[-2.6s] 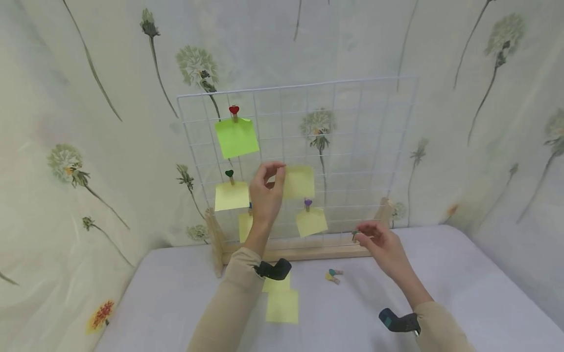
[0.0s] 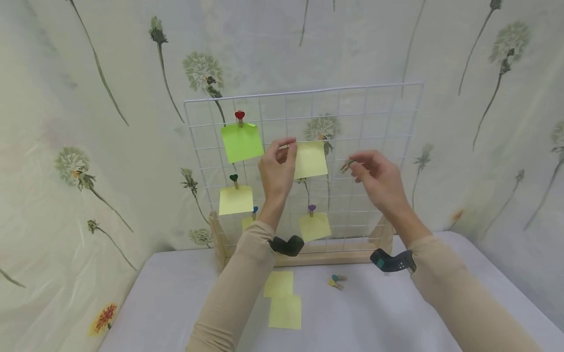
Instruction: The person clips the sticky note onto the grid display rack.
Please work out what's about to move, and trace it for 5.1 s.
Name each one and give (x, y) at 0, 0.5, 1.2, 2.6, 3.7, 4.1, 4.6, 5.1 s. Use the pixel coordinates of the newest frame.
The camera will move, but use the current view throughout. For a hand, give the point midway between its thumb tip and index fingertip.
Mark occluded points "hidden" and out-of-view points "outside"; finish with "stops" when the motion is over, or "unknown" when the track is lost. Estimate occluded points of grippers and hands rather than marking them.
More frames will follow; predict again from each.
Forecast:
wooden clip with teal heart: (347, 164) (341, 153) (331, 140) (320, 138) stops
right hand: (358, 162) (353, 151) (344, 138) (329, 135) (328, 134) (328, 132) (333, 132) (339, 136)

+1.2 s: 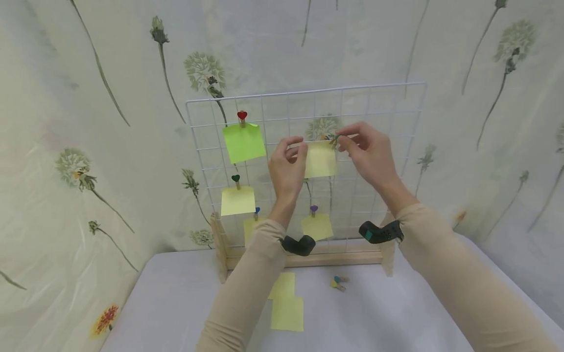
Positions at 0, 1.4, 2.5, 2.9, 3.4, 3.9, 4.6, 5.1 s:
wooden clip with teal heart: (334, 141) (322, 138) stops
left hand: (314, 143) (314, 143) (314, 143) (314, 143) (314, 144) (313, 145) (308, 150) (306, 161)
right hand: (346, 138) (332, 136) (330, 134) (330, 132) (336, 132) (342, 137) (349, 150) (353, 168)

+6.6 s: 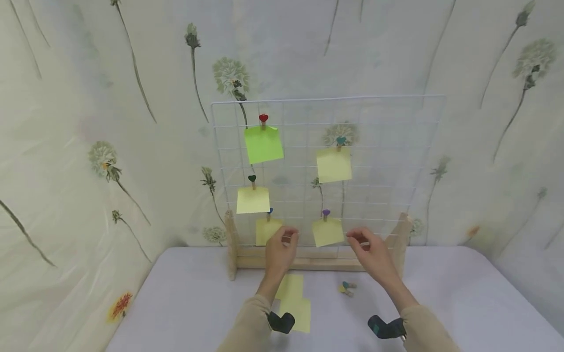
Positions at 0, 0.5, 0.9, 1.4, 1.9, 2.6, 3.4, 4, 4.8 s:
pale yellow sticky note: (291, 287) (291, 287) (291, 287) (291, 287) (291, 287) (290, 282) (291, 273) (287, 272) (286, 269)
left hand: (307, 231) (300, 253) (292, 260) (289, 264) (288, 266) (292, 269) (289, 264) (287, 263) (286, 260)
right hand: (357, 235) (359, 257) (364, 266) (367, 268) (365, 272) (364, 272) (361, 272) (359, 276) (354, 280)

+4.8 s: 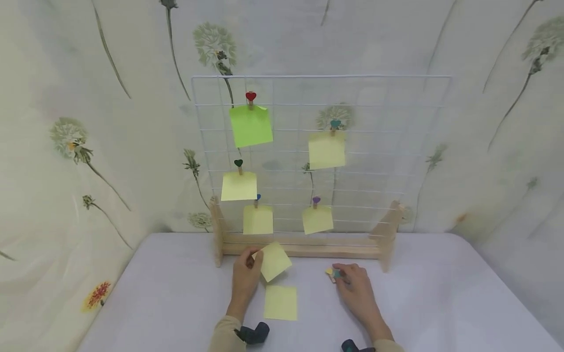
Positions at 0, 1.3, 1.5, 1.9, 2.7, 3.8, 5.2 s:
pale yellow sticky note: (274, 261) (305, 257) (309, 246) (318, 231) (329, 214) (344, 202) (359, 197)
wooden clip with teal heart: (339, 274) (356, 261) (352, 261) (350, 257) (361, 247) (370, 231) (382, 204)
left hand: (274, 249) (308, 241) (310, 232) (318, 218) (330, 200) (343, 188) (359, 184)
right hand: (343, 269) (365, 257) (363, 256) (362, 253) (373, 242) (383, 228) (395, 202)

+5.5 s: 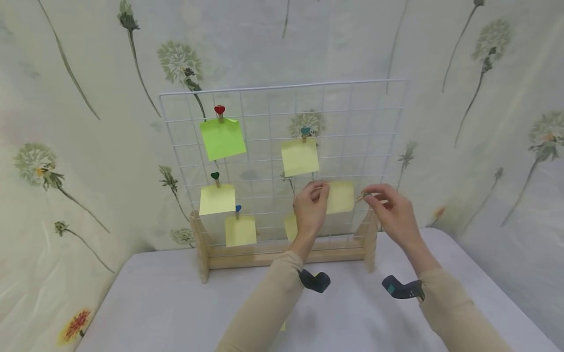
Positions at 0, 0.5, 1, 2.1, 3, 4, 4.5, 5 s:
wooden clip with teal heart: (361, 197) (361, 187) (355, 177) (347, 174) stops
left hand: (338, 183) (339, 181) (339, 181) (339, 180) (339, 179) (338, 183) (337, 188) (334, 196)
right hand: (372, 194) (372, 184) (365, 175) (357, 171) (355, 172) (357, 168) (365, 176) (359, 202)

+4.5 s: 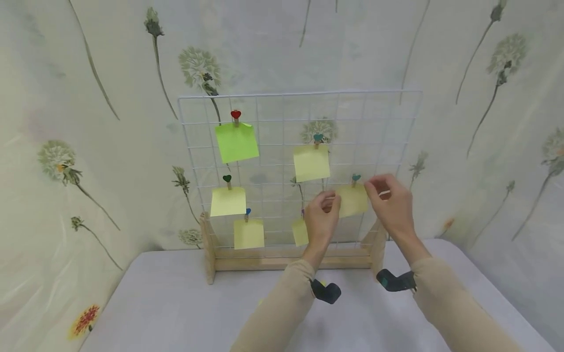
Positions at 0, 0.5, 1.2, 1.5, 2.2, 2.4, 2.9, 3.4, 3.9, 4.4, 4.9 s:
left hand: (347, 194) (343, 202) (333, 210) (327, 216) (312, 232) (312, 238) (309, 249) (298, 267) (279, 282) (278, 289) (282, 296)
right hand: (375, 183) (369, 208) (360, 231) (357, 235) (347, 246) (345, 250) (343, 258) (344, 267) (345, 273) (353, 276) (347, 277)

